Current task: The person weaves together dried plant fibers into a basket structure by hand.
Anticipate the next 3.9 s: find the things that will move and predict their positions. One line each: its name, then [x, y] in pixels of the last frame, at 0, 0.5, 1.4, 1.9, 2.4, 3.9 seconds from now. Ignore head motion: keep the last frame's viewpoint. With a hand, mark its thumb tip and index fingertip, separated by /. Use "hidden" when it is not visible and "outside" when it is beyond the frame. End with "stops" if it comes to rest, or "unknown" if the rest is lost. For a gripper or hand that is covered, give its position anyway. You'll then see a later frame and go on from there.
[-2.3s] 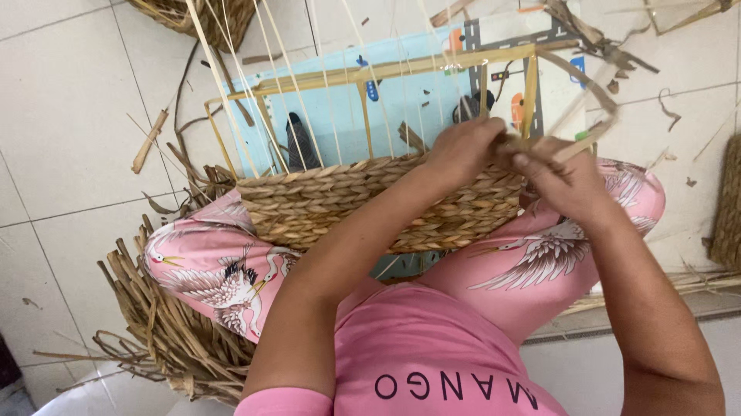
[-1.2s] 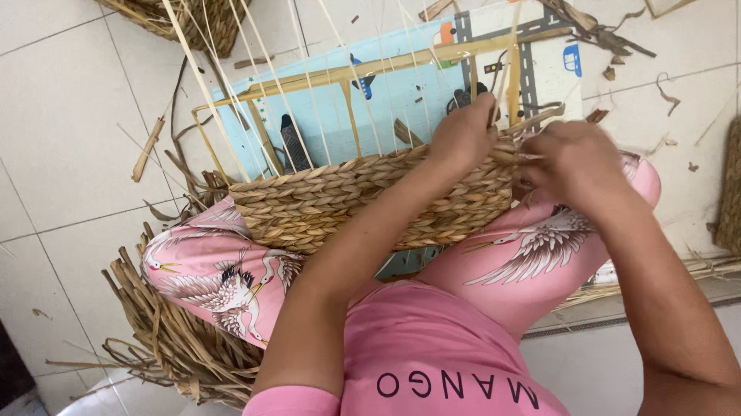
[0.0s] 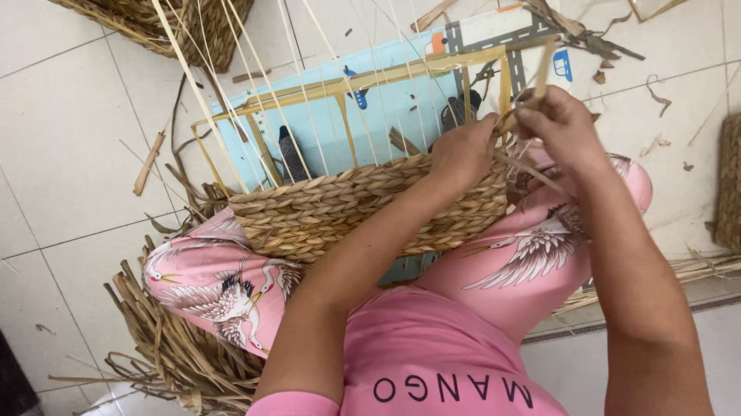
partly woven basket on a frame: [365, 185] [364, 185] [367, 186] hidden hidden [338, 235]
dried fiber strand: [541, 79] [482, 46] [538, 69] hidden hidden hidden
dried fiber strand: hidden hidden hidden hidden [257, 195] [279, 151]
left hand: [494, 135]/[495, 130] [491, 135]/[487, 135] [494, 138]/[491, 134] [400, 177]/[395, 151] [272, 246]/[261, 238] [316, 208]/[318, 207]
right hand: [515, 113]/[513, 108] [513, 134]/[502, 129] [578, 82]/[582, 79] unknown

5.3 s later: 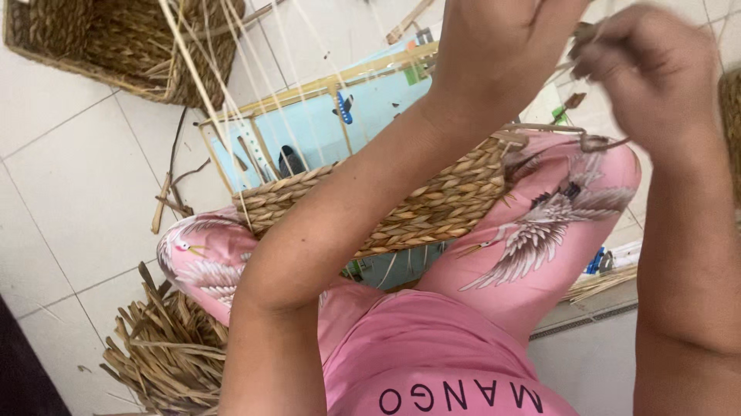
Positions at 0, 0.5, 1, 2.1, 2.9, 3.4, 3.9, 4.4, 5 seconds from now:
partly woven basket on a frame: [370, 185] [370, 185] [370, 185] [428, 139] [433, 140] [430, 142] [449, 141] [453, 148] [442, 142]
dried fiber strand: [579, 46] [617, 89] [645, 120] [623, 146] [688, 122] [599, 87] [599, 78] [606, 93] [605, 92]
right hand: [581, 73]/[582, 66] outside [706, 83]/[703, 68] [612, 164]/[609, 148] [609, 137]/[610, 131] [591, 121]/[590, 118] [610, 119]/[604, 115] [624, 131]/[636, 110] [648, 106]/[654, 74]

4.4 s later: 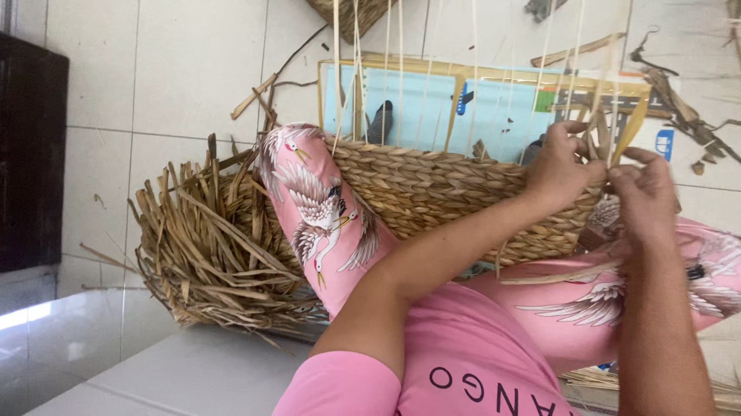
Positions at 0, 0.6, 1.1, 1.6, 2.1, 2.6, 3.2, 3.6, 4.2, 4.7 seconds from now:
partly woven basket on a frame: [452, 179] [453, 171] [454, 170] [448, 176] [438, 184] [450, 189] [447, 187] [451, 181] [451, 181] [438, 193]
dried fiber strand: [596, 136] [590, 136] [533, 121] [552, 190] [609, 221] [560, 242] [448, 192] [478, 168] [497, 159] [457, 166]
left hand: [606, 163]/[576, 127] [591, 170]/[574, 142] [571, 162]/[575, 157] [560, 248]/[581, 220] [590, 195]/[590, 183] [573, 188]/[584, 171] [550, 208]/[584, 198] [554, 158]/[556, 158] [581, 180]/[580, 175] [571, 183]/[572, 176]
right hand: [615, 173]/[626, 154] [622, 151]/[628, 122] [589, 192]/[591, 178] [597, 163]/[607, 160] [597, 165]/[602, 163] [620, 173]/[619, 179] [600, 164]/[596, 163] [607, 154]/[617, 154] [592, 163]/[604, 154] [610, 179]/[605, 180]

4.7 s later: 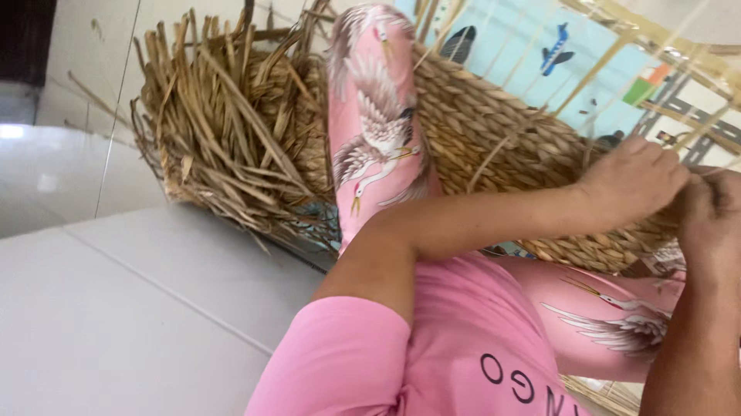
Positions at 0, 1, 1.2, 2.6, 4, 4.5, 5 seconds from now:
partly woven basket on a frame: [527, 144] [548, 153] [551, 154] [576, 152] [550, 149] [546, 151] [558, 147]
dried fiber strand: [533, 127] [555, 181] [558, 188] [576, 180] hidden hidden hidden
long dried fiber strand: hidden [253, 111] [255, 109] [613, 127] [477, 151] [489, 147] [462, 154]
left hand: [668, 183]/[671, 176] [276, 129]/[257, 128] [279, 131]/[268, 132] [491, 130]/[528, 93] [663, 184]/[676, 168] [639, 156]/[646, 148] [651, 161]/[665, 153]

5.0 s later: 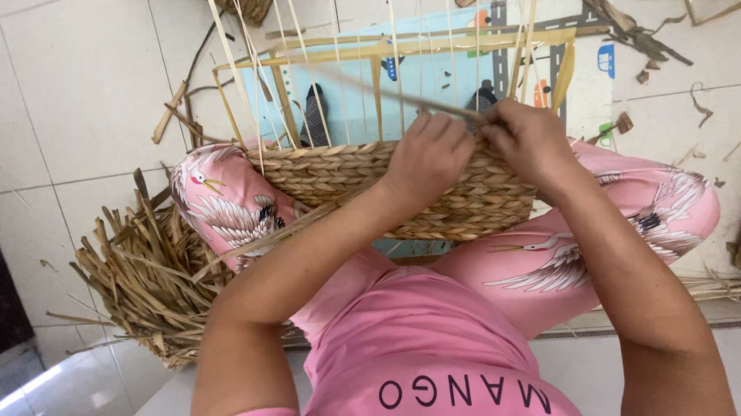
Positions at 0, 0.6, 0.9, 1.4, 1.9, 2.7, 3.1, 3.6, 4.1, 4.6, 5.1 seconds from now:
long dried fiber strand: [318, 216] [359, 107] [346, 127] [293, 175] [335, 122] [313, 137] [312, 176] [301, 176] [299, 173] [302, 219] [381, 238]
left hand: [458, 140]/[463, 129] [466, 144]/[465, 126] [447, 154]/[441, 140] [436, 143]/[442, 138] [418, 184]/[430, 165] [463, 155]/[469, 141] [430, 148]/[433, 141] [419, 154]/[429, 141] [397, 176]/[408, 159] [396, 199]/[408, 182] [436, 121]/[430, 126]
right hand: [485, 134]/[485, 125] [484, 146]/[479, 133] [482, 128]/[479, 119] [484, 125]/[488, 118] [460, 137]/[464, 127] [464, 143]/[460, 124] [467, 127]/[462, 118] [462, 128]/[457, 120] [444, 151]/[445, 140] [447, 141]/[456, 133] [460, 149]/[462, 134]

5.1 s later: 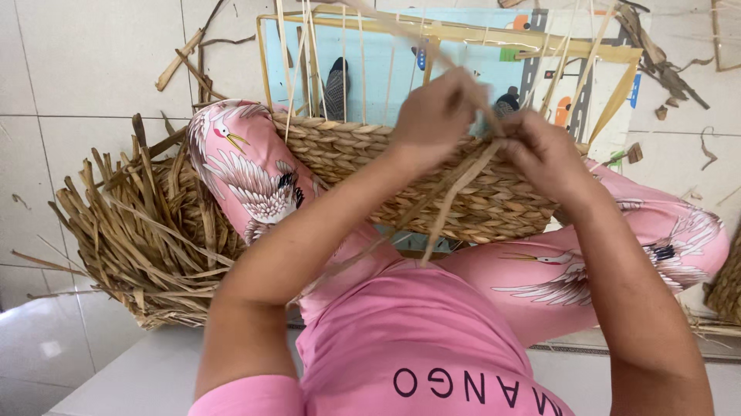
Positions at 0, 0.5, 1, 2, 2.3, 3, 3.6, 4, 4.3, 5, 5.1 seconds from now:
long dried fiber strand: [399, 225] [373, 226] [384, 218] [376, 155] [350, 161] [322, 144] [304, 150] [305, 174] [317, 201] [315, 155] [312, 154]
left hand: [483, 113]/[473, 117] [457, 142]/[459, 125] [419, 169]/[411, 140] [474, 146]/[466, 136] [452, 101]/[459, 112] [450, 165]/[431, 141] [425, 130]/[430, 123] [452, 125]/[454, 115] [446, 144]/[445, 144] [410, 130]/[416, 118] [408, 124]/[408, 115]
right hand: [496, 146]/[499, 131] [483, 145]/[480, 134] [487, 122]/[485, 115] [477, 138]/[483, 133] [480, 138]/[482, 125] [469, 125]/[466, 119] [446, 137]/[455, 132] [462, 137]/[469, 136] [456, 132]/[463, 124] [456, 124]/[455, 119] [458, 120]/[464, 114]

